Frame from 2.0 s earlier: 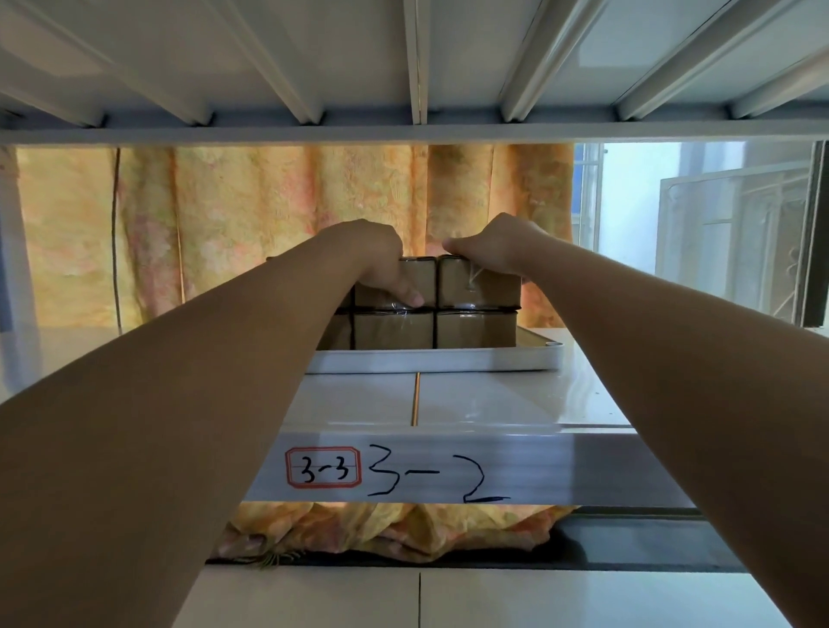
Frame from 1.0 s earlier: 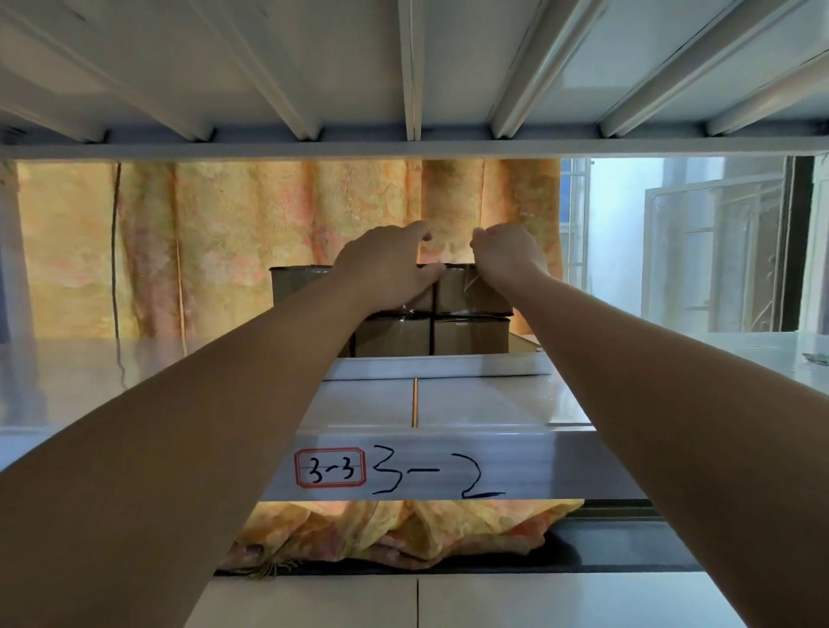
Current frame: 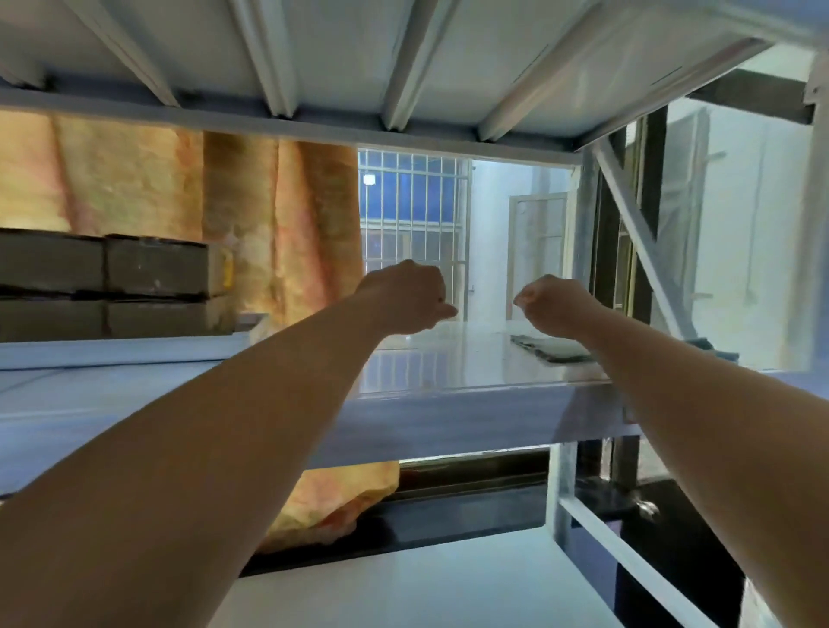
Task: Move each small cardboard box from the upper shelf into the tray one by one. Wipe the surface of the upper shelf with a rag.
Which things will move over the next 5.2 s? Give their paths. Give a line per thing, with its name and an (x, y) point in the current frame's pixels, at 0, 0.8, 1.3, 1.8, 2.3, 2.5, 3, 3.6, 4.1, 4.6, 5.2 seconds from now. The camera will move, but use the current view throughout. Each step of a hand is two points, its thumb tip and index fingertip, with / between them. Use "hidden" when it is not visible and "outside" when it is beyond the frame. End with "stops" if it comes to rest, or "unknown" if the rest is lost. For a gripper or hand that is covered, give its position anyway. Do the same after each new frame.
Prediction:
green rag: (552, 348) (542, 350) (513, 356) (378, 360) (315, 368) (327, 367) (349, 354) (351, 346) (362, 353) (405, 364) (410, 362)
left hand: (452, 303)/(427, 323) (426, 304)/(429, 317) (451, 315)/(443, 326) (299, 363)/(303, 365) (258, 357)/(270, 361) (265, 362)/(281, 367) (282, 354)/(295, 357) (275, 352)/(280, 368) (293, 345)/(303, 339) (346, 342)/(355, 328) (346, 345)/(362, 329)
right hand: (532, 302)/(524, 311) (536, 337)/(560, 355) (505, 340)/(521, 365) (363, 349)/(383, 369) (280, 360)/(298, 391) (288, 362)/(303, 391) (297, 348)/(317, 362) (304, 335)/(337, 339) (344, 340)/(380, 339) (395, 349)/(420, 357) (394, 346)/(422, 349)

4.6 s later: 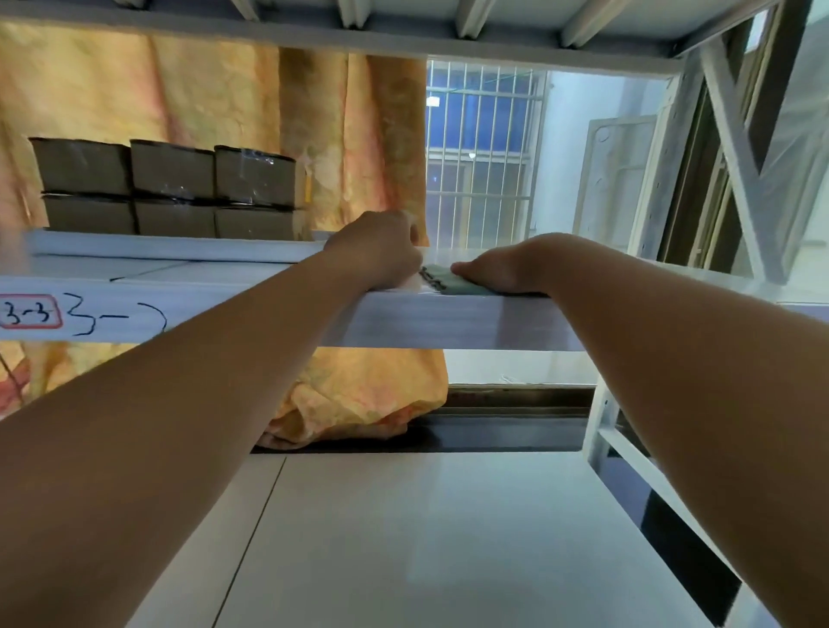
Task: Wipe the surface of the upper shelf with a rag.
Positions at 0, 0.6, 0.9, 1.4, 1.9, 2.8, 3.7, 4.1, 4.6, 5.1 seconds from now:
green rag: (461, 284) (465, 280) (466, 275) (472, 265) (425, 269) (419, 258) (508, 258) (537, 262) (551, 270) (473, 275)
left hand: (411, 250)/(419, 240) (411, 253)/(425, 242) (420, 260)/(432, 243) (380, 247)/(410, 225) (328, 251)/(358, 229) (374, 239)/(373, 248) (369, 247)/(368, 260) (371, 243)/(373, 259) (374, 243)/(373, 254) (381, 246)/(369, 262)
right hand: (454, 261)/(477, 274) (453, 259)/(479, 267) (449, 253)/(474, 267) (468, 254)/(473, 248) (410, 262)/(407, 261) (382, 246)/(406, 255) (503, 248)/(531, 259) (541, 258)/(569, 270) (554, 259)/(567, 266) (473, 265)/(481, 264)

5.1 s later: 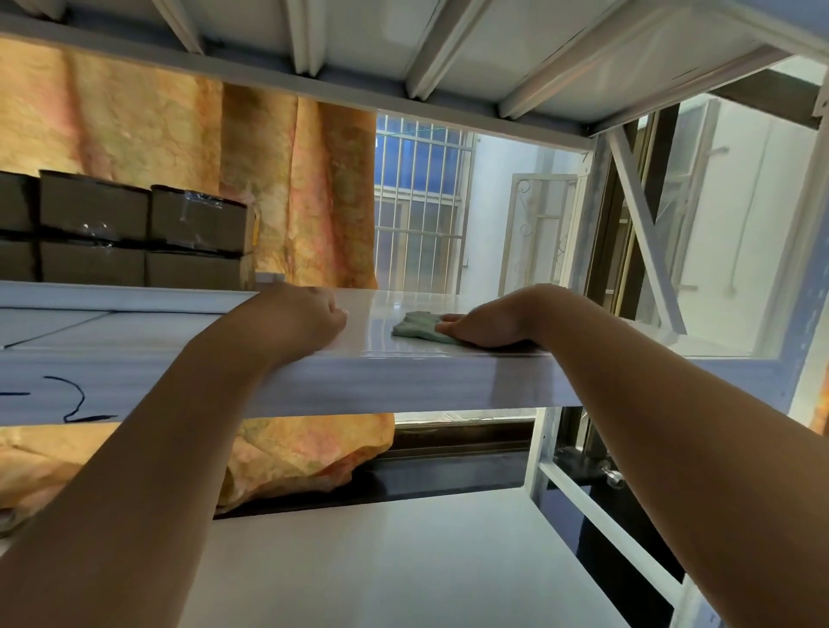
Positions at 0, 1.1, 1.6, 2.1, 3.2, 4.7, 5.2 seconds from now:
green rag: (433, 329) (382, 303) (481, 313) (500, 321) (543, 324) (609, 334) (529, 339)
left hand: (341, 300)/(326, 314) (353, 304)/(352, 309) (345, 306)/(339, 310) (393, 305)/(384, 291) (501, 299)/(486, 310) (503, 326)/(504, 334) (541, 310)/(532, 320)
right hand: (435, 321)/(439, 317) (374, 294)/(398, 305) (487, 308)/(491, 309) (498, 312)/(501, 310) (554, 325)/(535, 319) (606, 327)/(628, 356) (535, 325)/(521, 328)

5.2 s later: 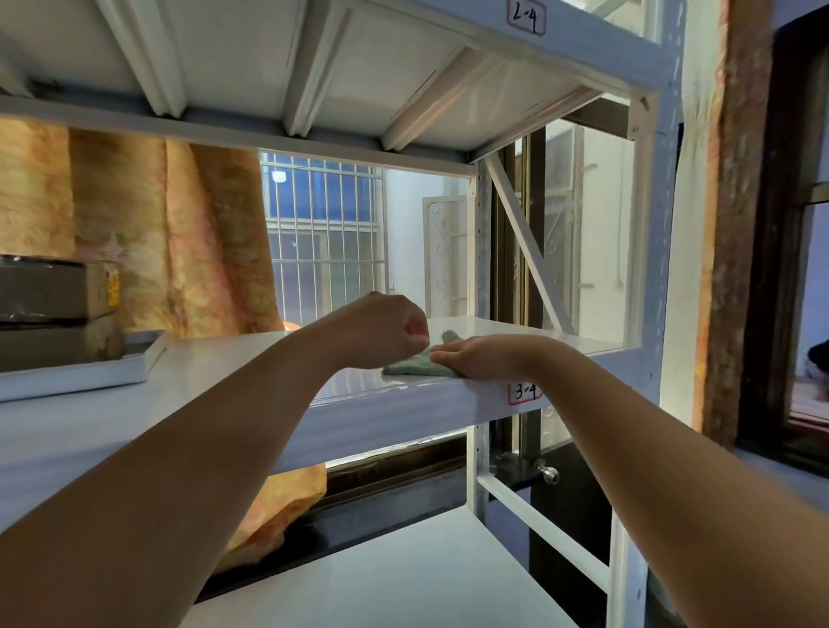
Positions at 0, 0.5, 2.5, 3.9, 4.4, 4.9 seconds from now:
green rag: (427, 364) (471, 341) (394, 348) (68, 414) outside outside
left hand: (429, 336)/(424, 345) (457, 332)/(454, 336) (421, 313)/(421, 320) (170, 334)/(196, 347) (16, 345)/(56, 353) outside
right hand: (428, 350)/(420, 354) (465, 331)/(484, 348) (405, 333)/(404, 327) (68, 399)/(101, 385) outside outside

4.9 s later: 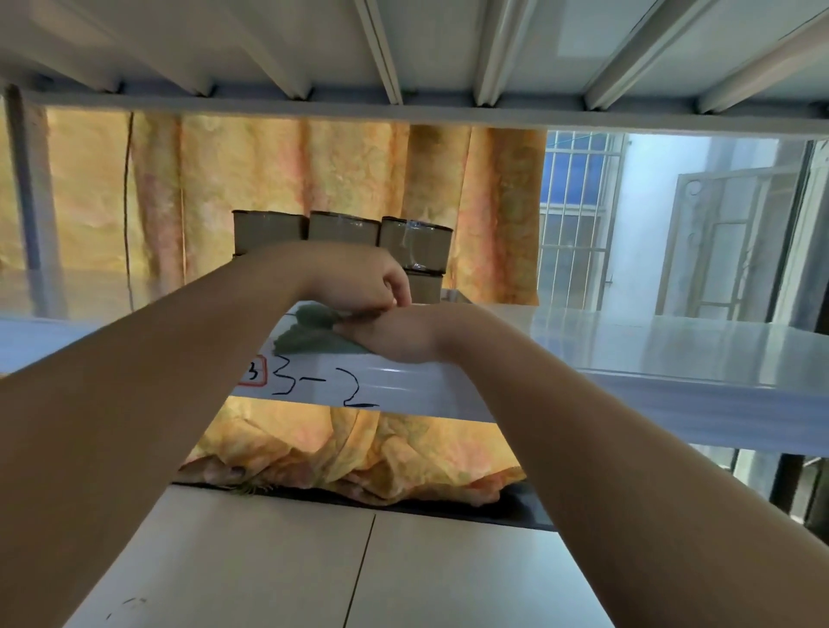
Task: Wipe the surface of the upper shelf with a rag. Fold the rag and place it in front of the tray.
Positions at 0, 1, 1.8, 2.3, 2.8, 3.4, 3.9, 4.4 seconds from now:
green rag: (317, 335) (628, 350) (640, 347) (670, 268) (628, 272) (601, 297) (571, 210) (578, 224)
left hand: (397, 307)/(412, 320) (629, 358)/(598, 352) (574, 317)/(574, 339) (560, 222)/(581, 222) (541, 231)/(548, 228) (550, 237)/(570, 236) (492, 158)/(498, 154) (513, 193)/(515, 188)
right hand: (336, 326)/(348, 317) (633, 337)/(605, 321) (766, 359)/(745, 365) (798, 234)/(763, 247) (759, 252)/(735, 244) (677, 240)/(663, 239) (658, 191)/(659, 175) (664, 199)/(652, 196)

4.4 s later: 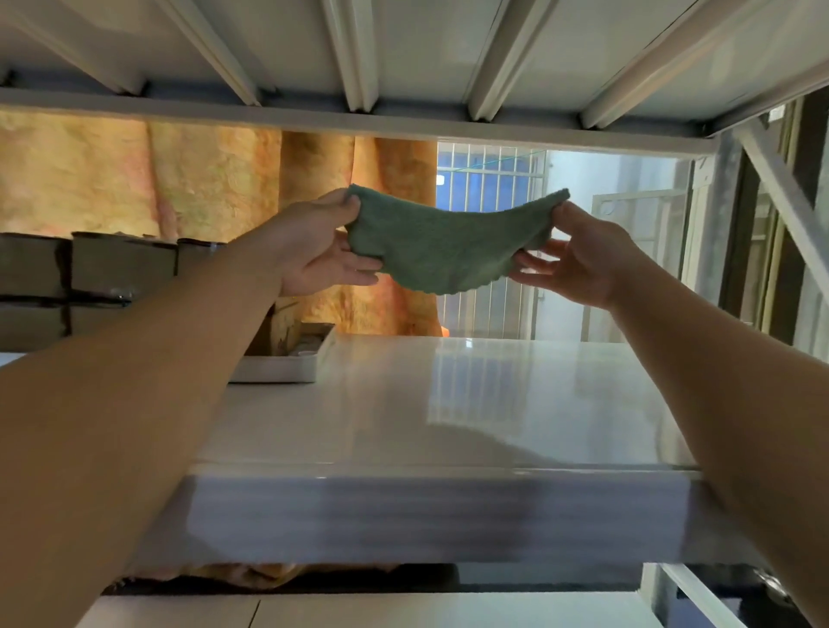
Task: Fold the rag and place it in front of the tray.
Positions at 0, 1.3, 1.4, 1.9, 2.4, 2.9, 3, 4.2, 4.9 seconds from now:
green rag: (449, 246) (440, 272) (439, 281) (432, 293) (418, 272) (437, 312) (434, 315) (438, 348) (438, 357)
left hand: (364, 208)/(375, 203) (443, 213)/(452, 220) (444, 216)/(447, 222) (428, 213)/(433, 223) (397, 192)/(399, 202) (422, 285)/(422, 264) (420, 289)/(427, 268) (397, 346)/(414, 351) (411, 336)/(404, 347)
right hand: (540, 217)/(528, 213) (439, 221)/(435, 222) (437, 226)/(442, 222) (455, 193)/(436, 222) (453, 241)/(452, 245) (455, 282)/(450, 291) (460, 327)/(450, 316) (485, 346)/(470, 335) (470, 341)/(474, 354)

